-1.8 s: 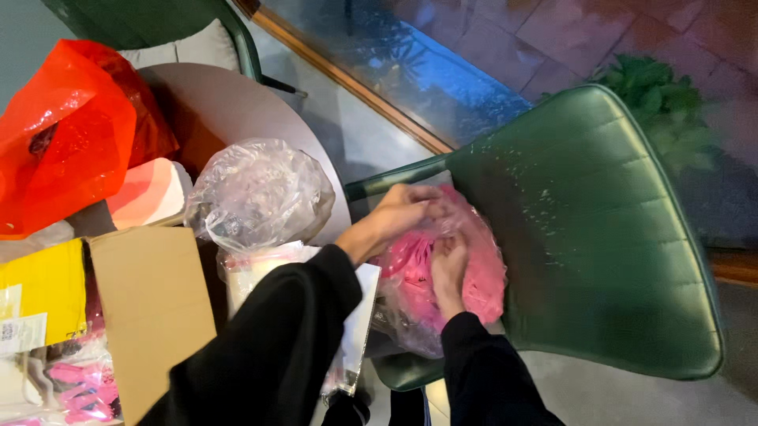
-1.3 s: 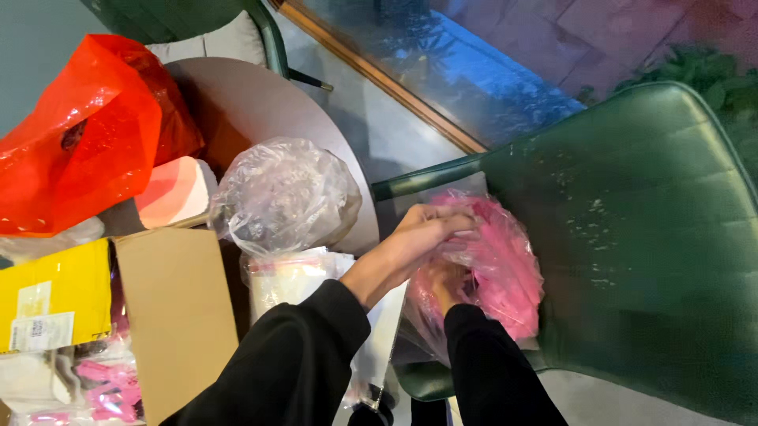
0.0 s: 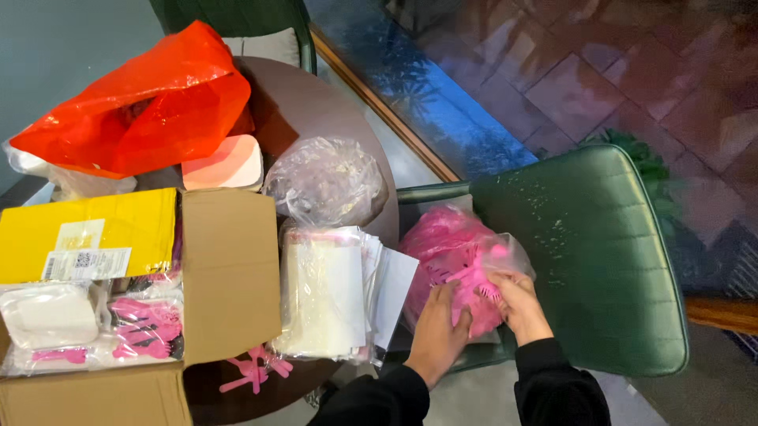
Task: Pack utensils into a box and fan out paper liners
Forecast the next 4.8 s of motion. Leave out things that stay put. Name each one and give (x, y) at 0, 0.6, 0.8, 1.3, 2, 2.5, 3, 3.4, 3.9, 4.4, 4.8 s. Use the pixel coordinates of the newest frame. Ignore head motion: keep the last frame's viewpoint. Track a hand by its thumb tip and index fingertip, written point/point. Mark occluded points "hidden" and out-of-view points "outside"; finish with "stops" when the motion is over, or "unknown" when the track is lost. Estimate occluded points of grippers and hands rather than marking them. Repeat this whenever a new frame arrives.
clear plastic bag of pink forks: (459, 266) (453, 287) stops
bunch of pink plastic forks: (476, 288) (354, 316) (210, 352) (56, 411) (77, 361) (19, 383) (48, 379) (68, 359) (31, 360) (77, 353) (88, 350)
left hand: (465, 309)/(461, 284) (350, 359)/(332, 310) (223, 381)/(221, 338) (41, 405)/(58, 396) (53, 367)/(78, 347) (36, 354)/(58, 348) (59, 366)/(58, 368) (57, 361)/(66, 358) (28, 361)/(10, 395) (37, 375)/(31, 399) (40, 380)/(50, 385)
right hand: (482, 275)/(489, 269) (360, 341)/(372, 315) (231, 373)/(221, 345) (58, 407)/(70, 388) (117, 344)/(129, 331) (23, 398)/(6, 386) (80, 395)/(58, 378) (97, 356)/(115, 333) (115, 346)/(146, 320) (130, 353)/(141, 340) (150, 340)/(174, 316)

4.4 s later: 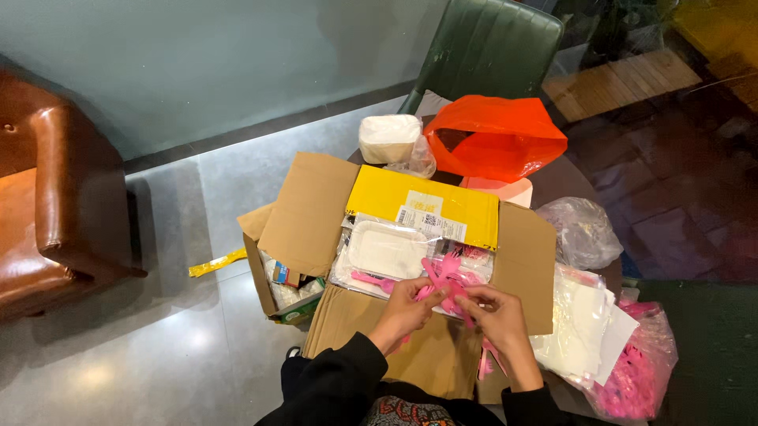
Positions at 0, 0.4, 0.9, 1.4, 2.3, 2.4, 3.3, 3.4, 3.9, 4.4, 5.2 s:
bunch of pink plastic forks: (443, 284) (448, 284) (459, 296) (456, 292) (455, 292) (450, 295) (427, 305) (433, 286) (455, 297) (436, 295) (435, 294)
left hand: (449, 286)/(438, 302) (452, 290)/(450, 297) (457, 302)/(464, 297) (462, 302)/(463, 300) (452, 296)/(454, 296) (453, 299)/(455, 300) (435, 285)/(439, 293) (436, 278)/(438, 281) (456, 289)/(459, 290) (424, 279)/(424, 260) (427, 272)/(435, 261)
right hand: (458, 301)/(460, 294) (483, 297)/(489, 287) (480, 289)/(489, 282) (467, 278)/(478, 272) (471, 295)/(479, 283) (470, 297)/(474, 283) (459, 318)/(454, 306) (464, 306)/(468, 291) (462, 291)/(463, 282) (455, 293)/(463, 282) (440, 302)/(441, 278)

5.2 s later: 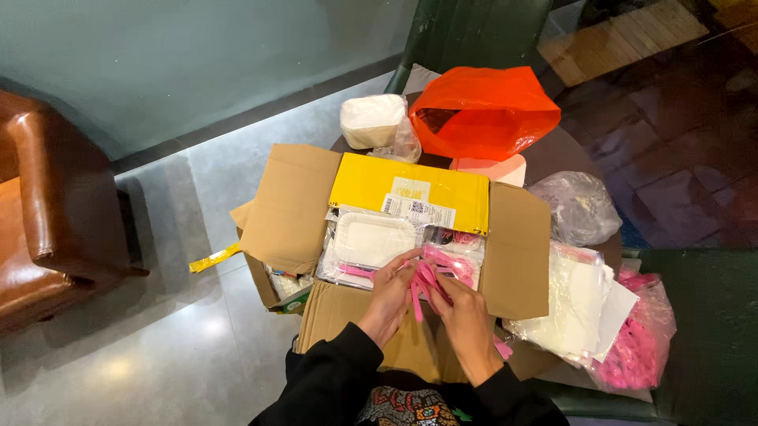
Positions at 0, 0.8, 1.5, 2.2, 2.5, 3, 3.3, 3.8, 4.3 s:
bunch of pink plastic forks: (424, 284) (432, 287) (427, 282) (422, 285) (422, 284) (423, 285) (422, 295) (428, 301) (414, 280)
left hand: (414, 262)/(423, 250) (428, 273)/(436, 255) (424, 268)/(427, 255) (414, 266)/(415, 260) (414, 268)/(421, 257) (413, 263)/(415, 254) (421, 267)/(422, 253) (430, 272)/(444, 276) (427, 263)/(426, 268)
right hand: (429, 292)/(430, 267) (439, 284)/(444, 266) (440, 280)/(435, 271) (421, 290)/(423, 269) (427, 289)/(428, 268) (424, 292)/(430, 274) (420, 290)/(424, 279) (426, 298)/(412, 289) (416, 301)/(408, 284)

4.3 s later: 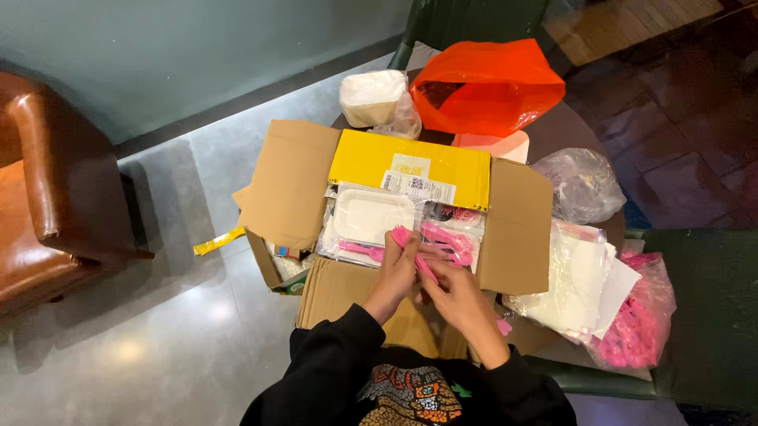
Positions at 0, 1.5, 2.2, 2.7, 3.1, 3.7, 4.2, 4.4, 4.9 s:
clear plastic bag of pink forks: (635, 315) (635, 315) (635, 315) (635, 315) (635, 315) (637, 300) (602, 303) (603, 306) (596, 309)
bunch of pink plastic forks: (413, 253) (402, 310) outside outside outside (650, 358) (643, 355) (640, 346) (649, 345)
left hand: (426, 236)/(425, 242) (394, 302)/(399, 270) outside outside (631, 425)/(625, 402) (622, 317)/(639, 327) (614, 315)/(631, 328) (612, 309)/(629, 322) (624, 306)/(641, 320)
right hand: (415, 274)/(408, 258) (406, 332)/(398, 320) outside outside outside (631, 307)/(616, 304) (584, 321)/(583, 319) (592, 323)/(588, 320) (609, 328)/(609, 331)

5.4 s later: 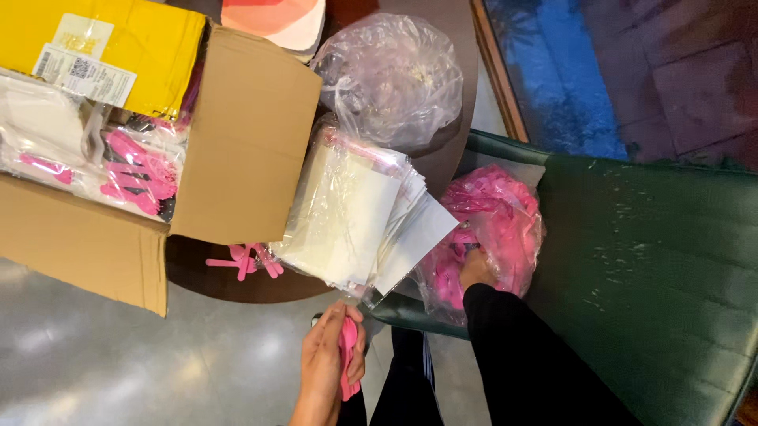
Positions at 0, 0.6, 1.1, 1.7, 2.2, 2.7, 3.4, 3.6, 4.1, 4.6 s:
clear plastic bag of pink forks: (483, 241) (488, 260) (470, 272) stops
bunch of pink plastic forks: (349, 355) (342, 368) outside outside outside (36, 238) (28, 192) (33, 207) outside outside
left hand: (340, 305)/(360, 320) (333, 315)/(351, 316) outside outside outside outside/(8, 188) outside/(5, 146) outside/(19, 166) outside outside
right hand: (465, 266)/(469, 264) (497, 284)/(501, 283) outside/(223, 396) outside outside (57, 270)/(75, 248) (40, 226)/(79, 203) (46, 235)/(71, 220) (20, 241)/(66, 221) outside/(12, 233)

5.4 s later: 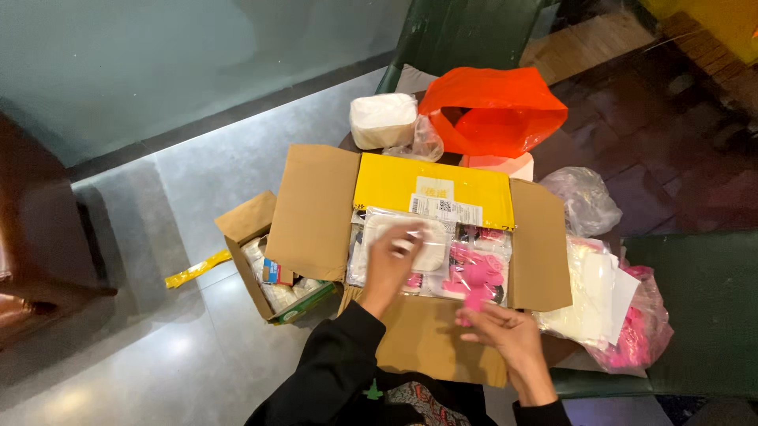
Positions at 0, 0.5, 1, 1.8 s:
bunch of pink plastic forks: (476, 293) (512, 293) (529, 284) (477, 245)
clear packet of white paper plates: (405, 243) (414, 246) (424, 229) (364, 231)
left hand: (424, 243)/(425, 228) (382, 229)/(372, 215) (379, 216)/(399, 212) (308, 220)/(340, 210)
right hand: (467, 313)/(468, 305) (506, 308)/(511, 303) (534, 309)/(538, 293) (490, 258)/(491, 257)

